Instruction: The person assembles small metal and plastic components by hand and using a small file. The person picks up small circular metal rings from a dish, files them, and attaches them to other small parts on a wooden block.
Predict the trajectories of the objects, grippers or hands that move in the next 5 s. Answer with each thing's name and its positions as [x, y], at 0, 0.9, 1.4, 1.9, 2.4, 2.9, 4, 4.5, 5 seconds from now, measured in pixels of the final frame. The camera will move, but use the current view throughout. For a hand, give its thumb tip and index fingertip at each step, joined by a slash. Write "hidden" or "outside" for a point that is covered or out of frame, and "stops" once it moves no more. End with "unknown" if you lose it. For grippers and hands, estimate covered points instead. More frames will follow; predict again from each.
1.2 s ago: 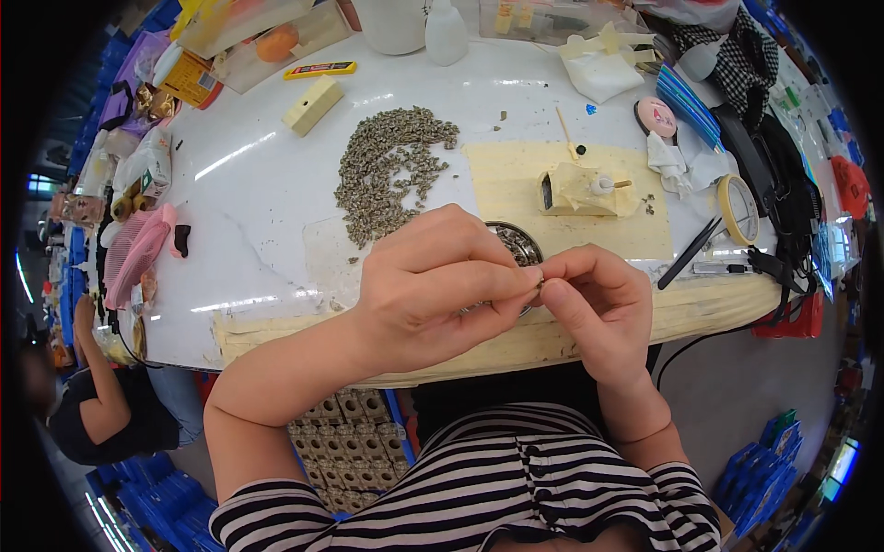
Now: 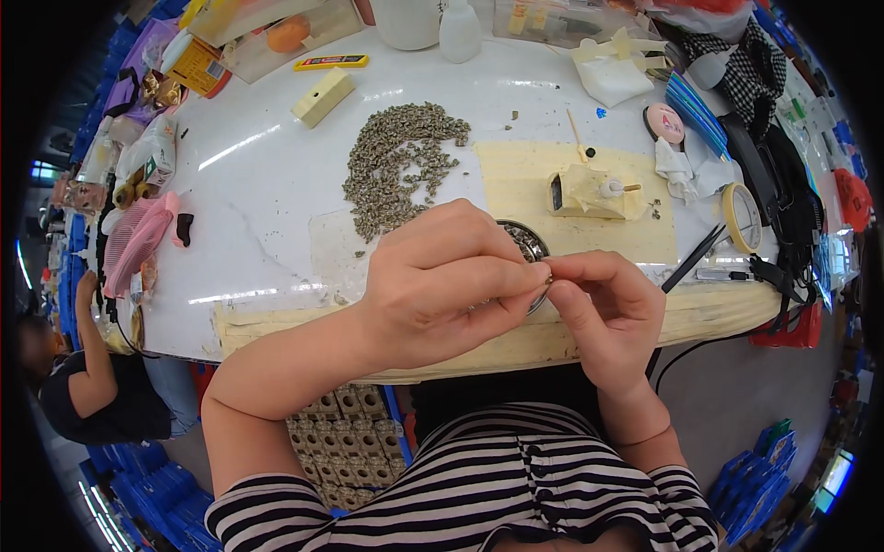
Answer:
small metal component: [548, 279] [543, 277] [531, 244] [538, 256] [538, 259] [541, 259] [542, 277] [551, 304] [547, 286]
needle tool with wooden handle: [631, 188] [631, 188] [630, 189] [620, 259] [602, 261] [611, 261] [638, 183] stops
left hand: [517, 280]/[536, 272] [517, 276]/[534, 266] [504, 252]/[515, 242] [509, 264]/[522, 251] [511, 267]/[524, 253] [513, 267]/[526, 253] [512, 279]/[539, 270] [526, 307]/[544, 295] [521, 290]/[541, 285]
right hand: [544, 292]/[548, 263] [586, 273]/[588, 252] [634, 196]/[646, 183] [621, 260]/[623, 241] [609, 268]/[610, 244] [624, 268]/[623, 244] [547, 284]/[559, 278] [557, 303]/[553, 298] [559, 294]/[562, 288]

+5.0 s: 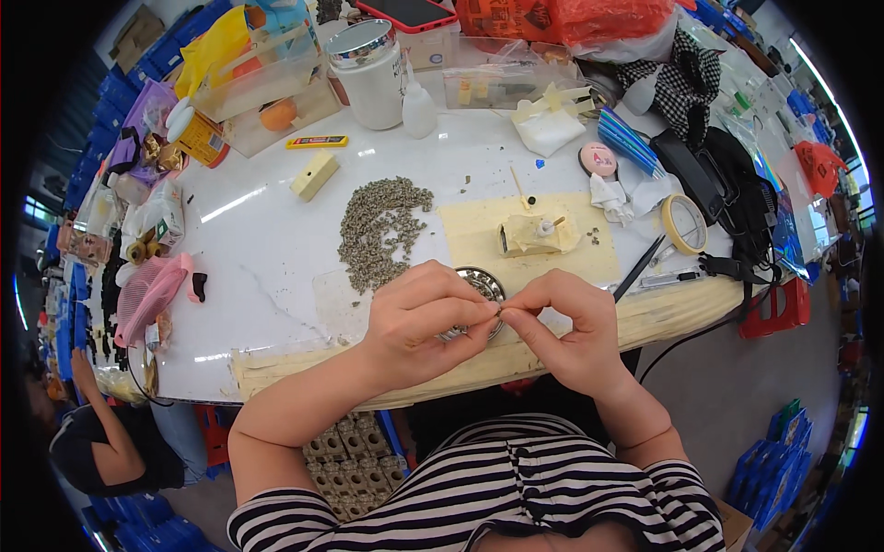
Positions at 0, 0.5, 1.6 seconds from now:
small metal component: [499, 312] [501, 335] hidden
red plastic bag: [610, 18] [610, 18] outside
left hand: [481, 318]/[493, 311] [483, 345]/[495, 332] [504, 348]/[504, 344]
right hand: [509, 317]/[511, 312] [543, 306]/[530, 299] outside

